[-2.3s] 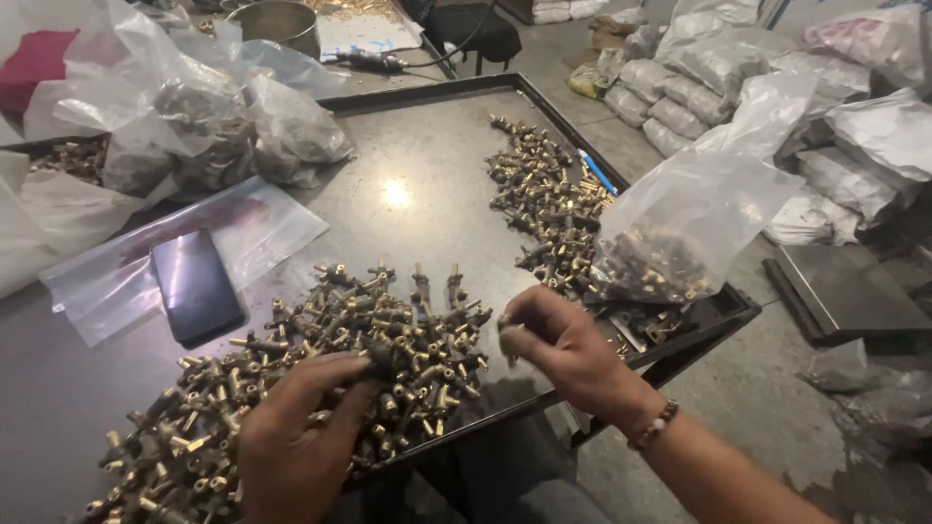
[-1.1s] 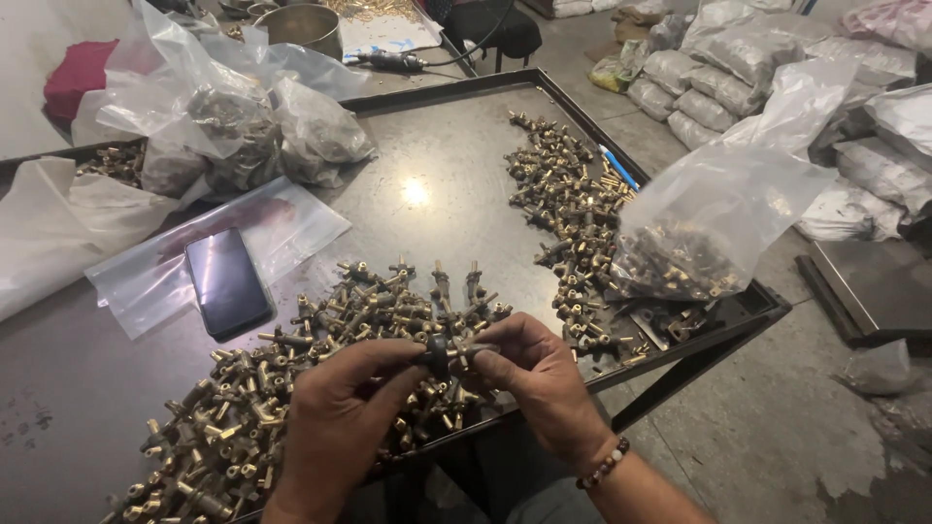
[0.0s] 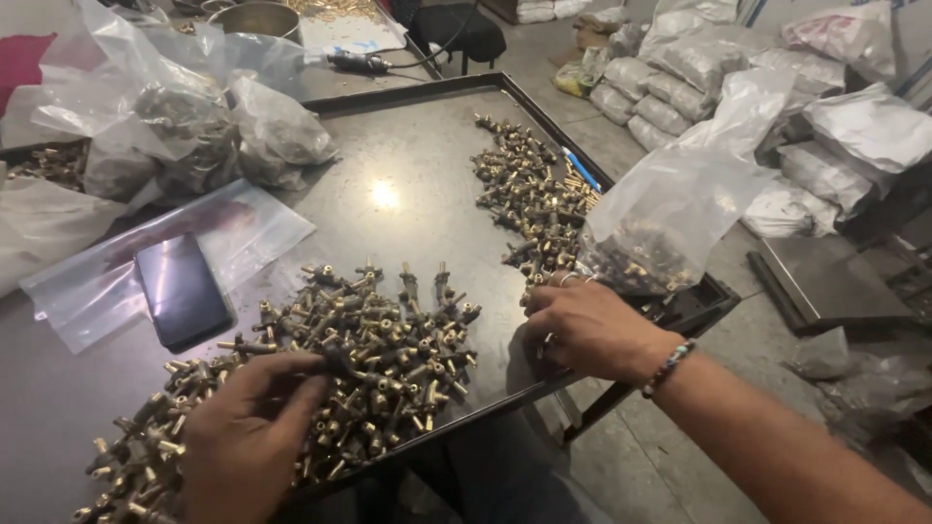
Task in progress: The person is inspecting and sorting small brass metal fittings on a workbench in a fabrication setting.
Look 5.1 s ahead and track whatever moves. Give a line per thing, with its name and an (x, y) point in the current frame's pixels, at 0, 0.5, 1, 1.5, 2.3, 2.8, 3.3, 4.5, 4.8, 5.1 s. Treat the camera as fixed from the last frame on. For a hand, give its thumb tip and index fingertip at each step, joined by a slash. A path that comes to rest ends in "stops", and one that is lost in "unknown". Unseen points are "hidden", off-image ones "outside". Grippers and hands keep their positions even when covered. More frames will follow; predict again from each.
black round knob: (336, 362) (326, 293) (242, 277) (420, 336) (406, 351) (352, 336) (365, 354) (313, 347) (380, 352) (398, 342)
brass valve fitting: (533, 304) (503, 318) (483, 325) (451, 342) (431, 353) (383, 340) (396, 352) hidden hidden hidden
left hand: (319, 384)/(314, 359) (317, 308)/(312, 294) (234, 289)/(223, 282) (401, 353)/(399, 333) (387, 365)/(390, 343) (336, 357)/(331, 335) (346, 372)/(345, 348) (299, 369)/(294, 354) (368, 367)/(365, 351) (383, 360)/(377, 341)
right hand: (558, 347)/(531, 340) (484, 317)/(502, 316) (485, 336)/(489, 319) (469, 354)/(461, 339) (452, 361)/(442, 344) (405, 351)/(394, 333) (416, 351)/(401, 334) (529, 308)/(540, 285) (545, 317)/(560, 295) (547, 314)/(555, 299)

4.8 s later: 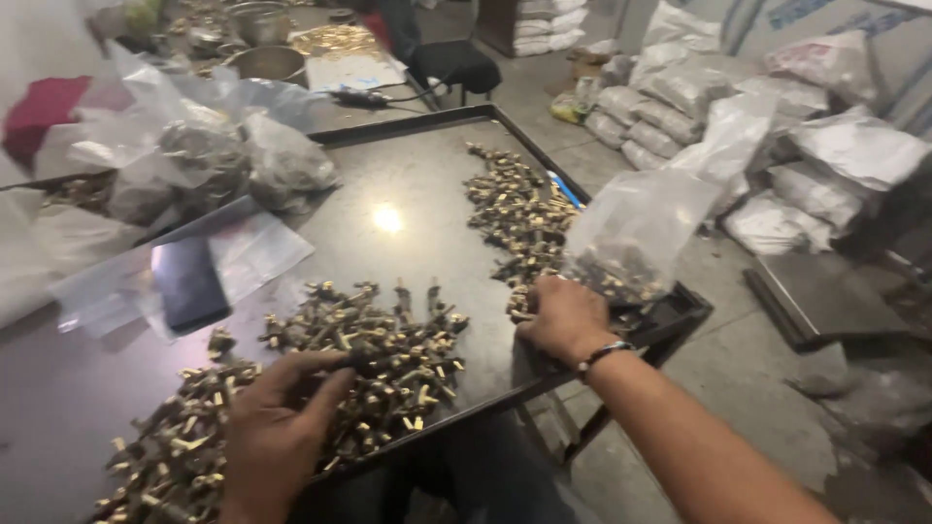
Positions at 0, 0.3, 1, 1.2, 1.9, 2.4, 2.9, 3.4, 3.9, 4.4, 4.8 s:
black round knob: (355, 362) (371, 351) (355, 345) (359, 352) (355, 382) (260, 353) (367, 372) (374, 370) (335, 373) (302, 325) (324, 314)
brass valve fitting: (520, 304) (519, 307) (398, 335) (390, 345) (375, 377) hidden hidden hidden hidden hidden hidden
brass valve fitting: hidden hidden hidden hidden hidden hidden (456, 322) (404, 366) (357, 359) (325, 315) hidden
left hand: (344, 377)/(342, 361) (356, 368)/(351, 351) (342, 363)/(341, 342) (345, 372)/(346, 349) (334, 388)/(344, 376) (246, 377)/(235, 356) (351, 393)/(353, 374) (358, 390)/(361, 368) (315, 375)/(327, 374) (289, 345)/(279, 323) (306, 328)/(300, 306)
right hand: (520, 329)/(535, 308) (524, 327)/(532, 313) (416, 333)/(405, 322) (409, 346)/(400, 334) (379, 386)/(376, 375) (396, 347)/(400, 292) (459, 315)/(463, 319) (421, 363)/(410, 353) (361, 371)/(359, 360) (345, 311)/(341, 309) (547, 342)/(545, 320)

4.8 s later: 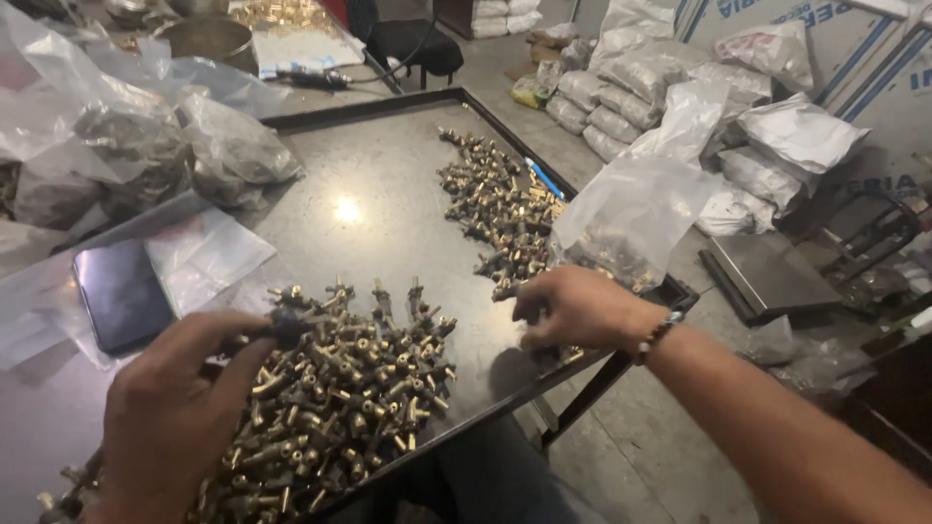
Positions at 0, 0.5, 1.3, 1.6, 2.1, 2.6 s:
black round knob: (285, 329) (272, 323) (318, 322) (336, 332) (317, 355) (202, 350)
brass valve fitting: hidden (440, 306) (357, 323) (363, 330) (341, 348) hidden
left hand: (265, 346)/(256, 322) (262, 323)/(257, 309) (300, 335)/(298, 315) (316, 349)/(314, 327) (297, 368)/(301, 351) (191, 372)/(168, 358)
right hand: (526, 342)/(522, 318) (455, 299)/(451, 291) (378, 325)/(369, 313) (376, 330)/(368, 319) (353, 346)/(349, 341) (354, 324)/(361, 270)

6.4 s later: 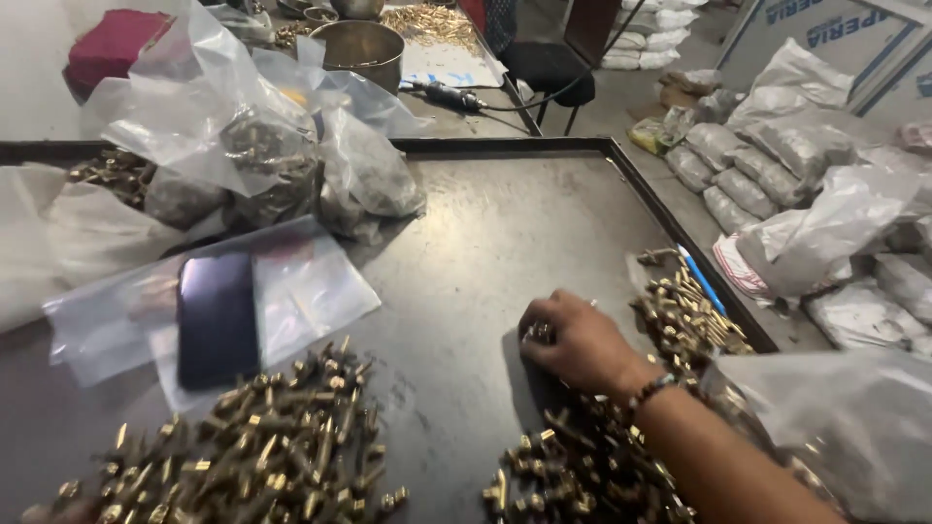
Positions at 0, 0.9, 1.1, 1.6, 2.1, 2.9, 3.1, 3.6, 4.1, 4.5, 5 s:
brass valve fitting: (540, 333) outside outside outside outside outside outside outside hidden hidden hidden
left hand: (74, 500)/(74, 450) outside outside outside outside outside outside outside outside outside outside
right hand: (525, 348)/(527, 331) outside/(525, 484) outside/(508, 519) outside outside outside outside outside outside outside outside

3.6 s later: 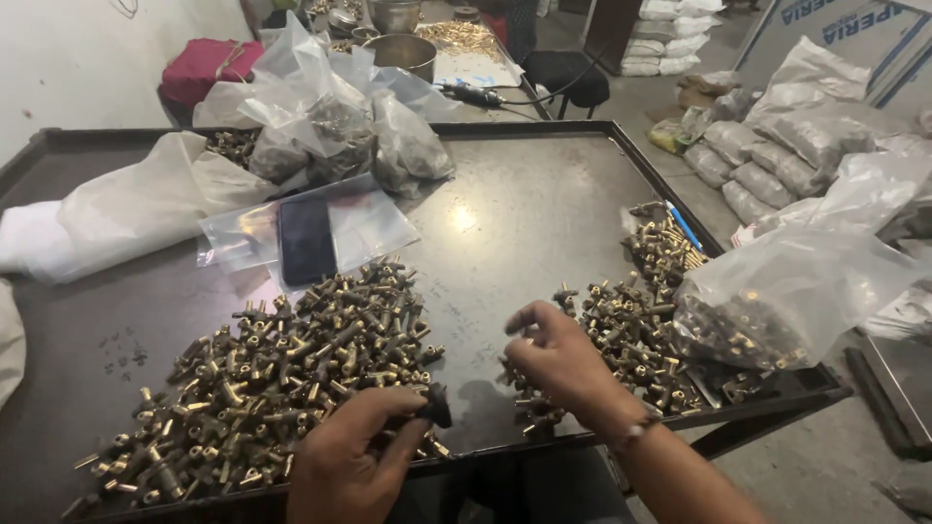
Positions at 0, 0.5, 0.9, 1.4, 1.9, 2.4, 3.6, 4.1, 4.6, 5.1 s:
black round knob: (435, 406) (473, 417) (485, 480) outside outside outside (406, 504) (388, 472) (429, 471) (477, 416)
brass valve fitting: (526, 336) (502, 415) (507, 474) outside outside outside (528, 469) hidden hidden hidden
brass valve fitting: hidden hidden hidden hidden hidden hidden hidden hidden (537, 321) (503, 409)
left hand: (420, 426)/(416, 398) (456, 432)/(453, 412) (462, 489)/(463, 462) outside outside outside outside/(384, 502) (374, 495)/(368, 469) (406, 497)/(401, 467) (457, 434)/(453, 407)
right hand: (503, 352)/(508, 347) (515, 406)/(509, 414) (521, 460)/(521, 480) outside outside outside (531, 481)/(523, 489) (529, 320)/(545, 314) (532, 315)/(541, 313) (515, 399)/(509, 419)

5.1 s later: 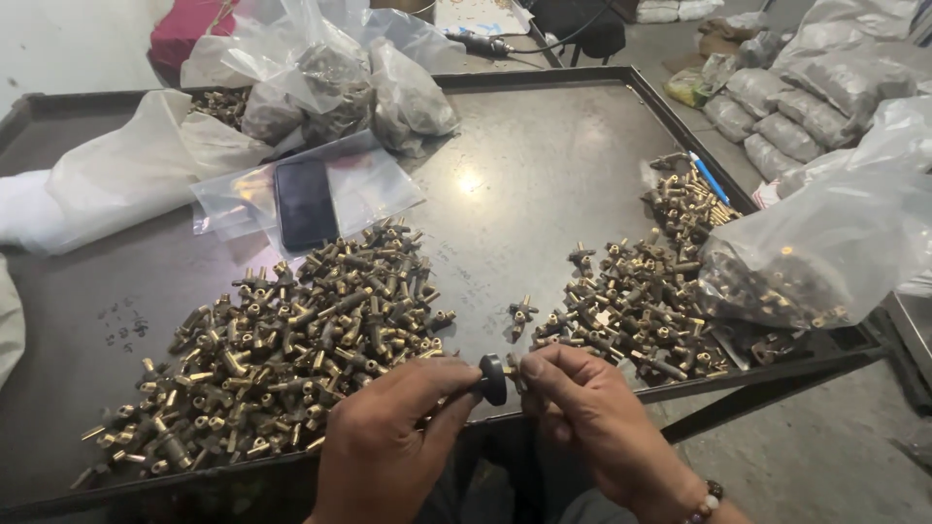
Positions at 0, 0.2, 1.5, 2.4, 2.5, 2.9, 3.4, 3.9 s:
black round knob: (492, 380) (494, 381) (345, 373) (491, 389) (493, 398) (500, 423) (468, 356) (404, 301)
brass valve fitting: hidden hidden hidden (532, 387) (528, 392) (522, 422) (494, 349) hidden
left hand: (471, 398)/(467, 370) (475, 399)/(472, 374) (334, 393)/(325, 365) (469, 409)/(469, 382) (471, 415)/(474, 391) (474, 427)/(479, 409) (438, 372)/(437, 346) (388, 316)/(382, 289)
right hand: (532, 361)/(525, 381) (531, 367)/(523, 385) (501, 282)/(495, 250) (549, 385)/(535, 371) (546, 399)/(529, 379) (539, 436)/(527, 409) (513, 350)/(499, 354) (559, 275)/(549, 253)

